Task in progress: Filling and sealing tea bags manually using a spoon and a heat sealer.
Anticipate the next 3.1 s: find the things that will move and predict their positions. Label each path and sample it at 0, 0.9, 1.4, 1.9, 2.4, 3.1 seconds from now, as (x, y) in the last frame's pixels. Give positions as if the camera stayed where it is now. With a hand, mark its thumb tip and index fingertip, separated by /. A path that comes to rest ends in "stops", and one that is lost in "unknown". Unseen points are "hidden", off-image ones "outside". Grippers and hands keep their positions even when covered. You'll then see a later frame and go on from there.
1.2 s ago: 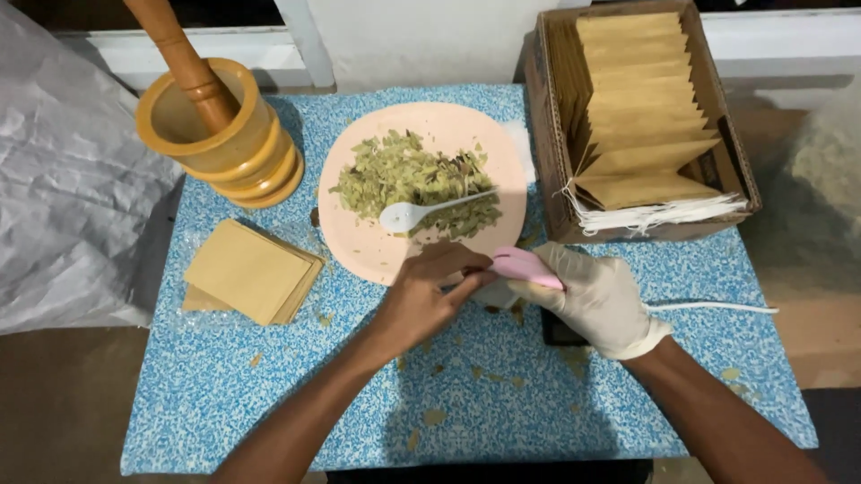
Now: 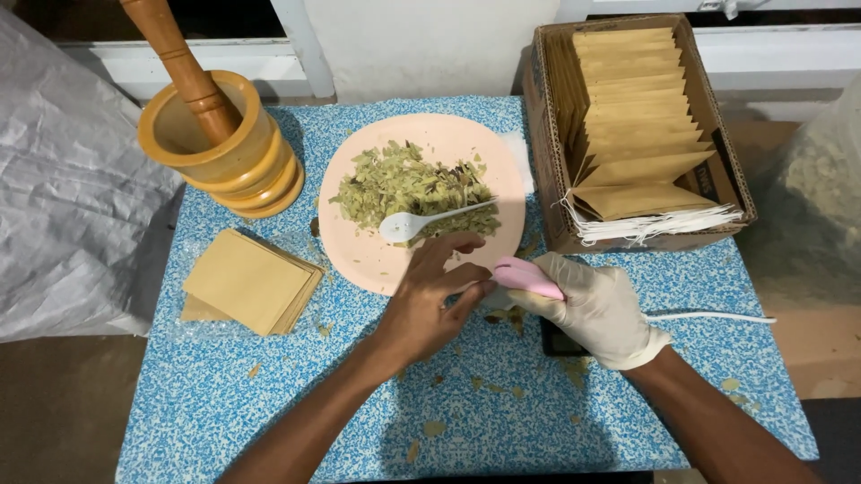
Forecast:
right hand: (507, 288)/(529, 280) (507, 287)/(529, 278) (511, 288)/(533, 279) (510, 286)/(531, 279) (510, 285)/(530, 277) (516, 296)/(515, 269)

